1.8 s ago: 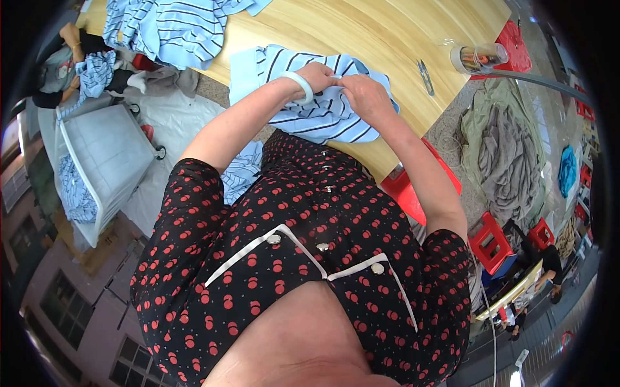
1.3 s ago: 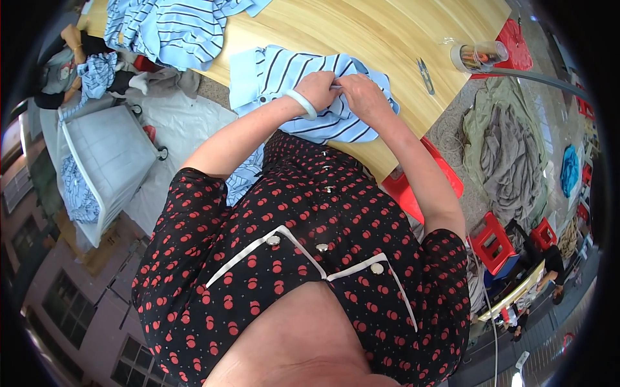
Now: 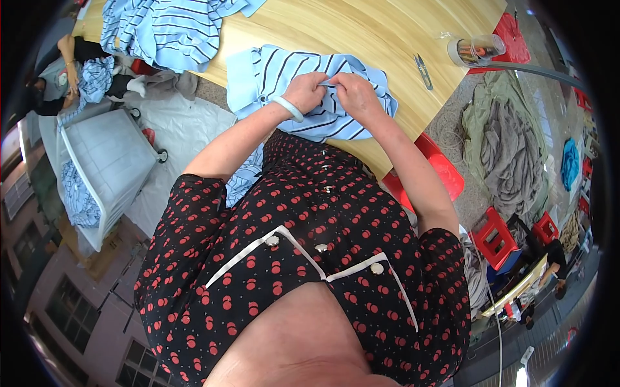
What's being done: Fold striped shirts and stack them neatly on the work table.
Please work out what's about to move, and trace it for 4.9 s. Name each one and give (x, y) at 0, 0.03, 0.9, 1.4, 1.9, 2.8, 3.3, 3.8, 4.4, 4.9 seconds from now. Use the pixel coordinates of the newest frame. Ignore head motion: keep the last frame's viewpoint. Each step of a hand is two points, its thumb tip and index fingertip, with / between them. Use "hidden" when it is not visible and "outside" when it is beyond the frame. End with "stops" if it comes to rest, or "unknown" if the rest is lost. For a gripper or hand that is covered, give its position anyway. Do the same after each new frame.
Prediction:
light blue striped button shirt: (310, 94) (310, 94) (303, 96) (174, 180) (219, 218) hidden hidden hidden hidden hidden
light blue striped button shirt: (170, 29) (170, 29) (170, 29) (170, 29) (170, 29) outside outside (220, 9) (201, 5) (153, 2)
left hand: (322, 88)/(327, 83) (322, 88)/(327, 83) (284, 89)/(289, 78) (153, 250)/(156, 246) (169, 216)/(174, 224) outside outside (216, 27)/(228, 29) (178, 12)/(177, 16) outside
right hand: (342, 86)/(337, 84) (341, 86)/(337, 83) (308, 81)/(304, 84) (296, 85)/(295, 82) (301, 88)/(302, 87) (304, 78)/(309, 86) outside (298, 28)/(318, 12) (260, 13)/(262, 7) outside

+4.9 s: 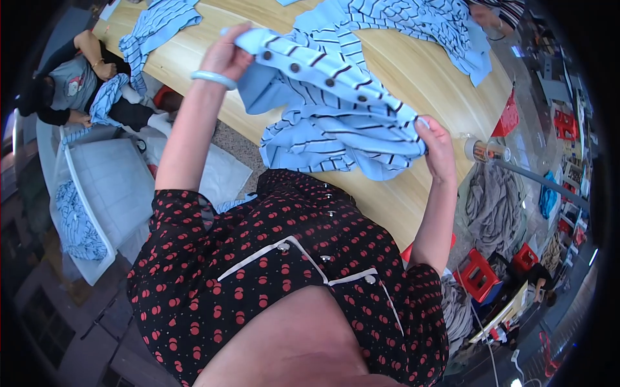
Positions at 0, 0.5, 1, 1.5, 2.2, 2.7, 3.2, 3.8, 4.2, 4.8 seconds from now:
light blue striped button shirt: (334, 111) (333, 104) (334, 91) (331, 99) (331, 108) (333, 106) stops
left hand: (246, 26)/(251, 31) (293, 68)/(299, 68) (318, 70)/(296, 73) (304, 65)/(297, 71) (304, 99)/(301, 102) (309, 101)/(308, 105) (314, 107)/(312, 112) (315, 110)/(314, 104) (315, 110)/(313, 107) (307, 107)/(305, 105)
right hand: (413, 124)/(405, 123) (319, 117)/(314, 111) (308, 109)/(308, 108) (303, 117)/(301, 117) (314, 119)/(312, 114) (311, 121)/(309, 117) (319, 116)/(319, 110) (324, 112)/(322, 105) (324, 110)/(323, 107) (321, 109)/(317, 105)

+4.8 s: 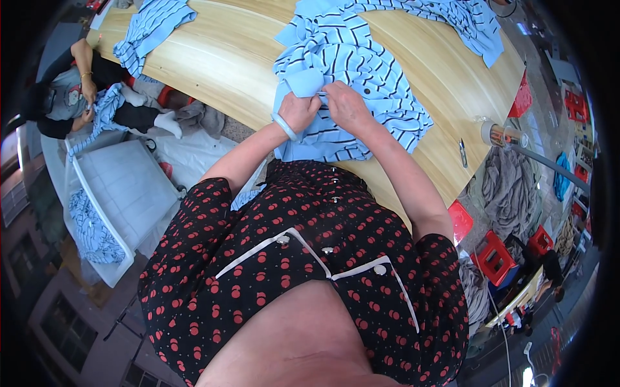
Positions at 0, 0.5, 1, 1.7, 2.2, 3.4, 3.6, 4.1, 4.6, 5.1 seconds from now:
left hand: (317, 97)/(316, 95) (311, 95)/(314, 92) (301, 103)/(304, 97) (317, 112)/(308, 106) (320, 105)/(312, 106) (314, 108)/(308, 110) (314, 107)/(309, 112) (313, 115)/(310, 109) stops
right hand: (333, 98)/(328, 94) (329, 95)/(325, 91) (316, 97)/(317, 93) (323, 129)/(323, 124) (321, 125)/(321, 122) (321, 117)/(319, 112) (323, 115)/(321, 109) stops

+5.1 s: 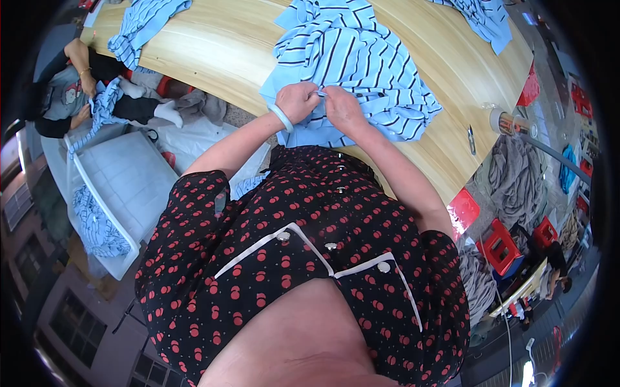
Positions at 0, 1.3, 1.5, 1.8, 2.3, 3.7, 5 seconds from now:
left hand: (315, 96)/(313, 94) (305, 96)/(303, 94) (315, 91)/(314, 86) (331, 98)/(332, 88) (337, 90)/(325, 90) (336, 91)/(332, 91) (328, 91)/(324, 92)
right hand: (329, 98)/(326, 92) (331, 103)/(333, 99) (340, 107)/(341, 101) (336, 110)/(338, 108) (344, 100)/(342, 97) (349, 94)/(349, 93) (358, 103)/(360, 100)

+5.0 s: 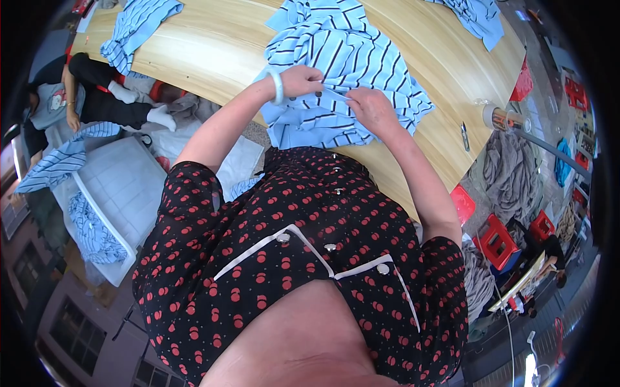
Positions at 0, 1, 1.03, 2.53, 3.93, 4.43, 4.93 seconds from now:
left hand: (320, 92)/(315, 93) (346, 87)/(338, 84) (346, 86)/(339, 84) (342, 90)/(339, 87) (327, 84)/(327, 84) (354, 92)/(358, 88) (360, 83)/(362, 79)
right hand: (350, 103)/(351, 100) (355, 97)/(351, 94) (356, 96)/(351, 93) (355, 92)/(355, 95) (357, 98)/(357, 94) (361, 99)/(359, 94) (370, 91)/(365, 85)

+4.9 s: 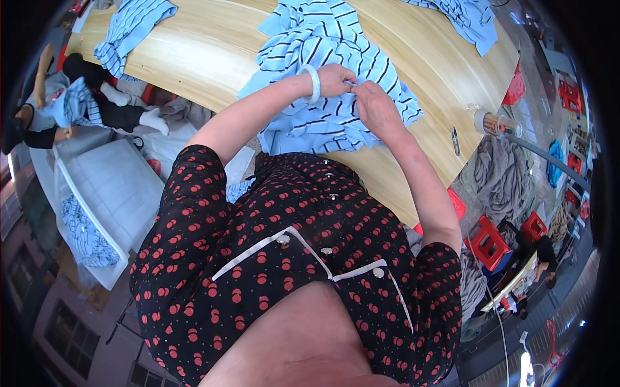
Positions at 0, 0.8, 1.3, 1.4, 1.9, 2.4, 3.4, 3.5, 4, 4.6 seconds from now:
light blue striped button shirt: (327, 83) (327, 83) (327, 83) (327, 83) (327, 83) (327, 84) (290, 157) (264, 199) (238, 257) (243, 282)
left hand: (351, 89)/(353, 85) (350, 88)/(345, 92) (351, 98)/(342, 93) (351, 98)/(342, 93) (343, 95)/(341, 93) (343, 95)/(344, 92) (232, 167)/(224, 136) (205, 276)/(185, 240) (206, 330)/(185, 318) (194, 341)/(191, 335)
right hand: (361, 98)/(356, 92) (362, 96)/(359, 93) (360, 96)/(353, 91) (361, 96)/(353, 90) (359, 98)/(351, 90) (361, 95)/(356, 90) (356, 180)/(355, 164) (352, 180)/(350, 167) (320, 117)/(307, 108) (345, 108)/(335, 78)

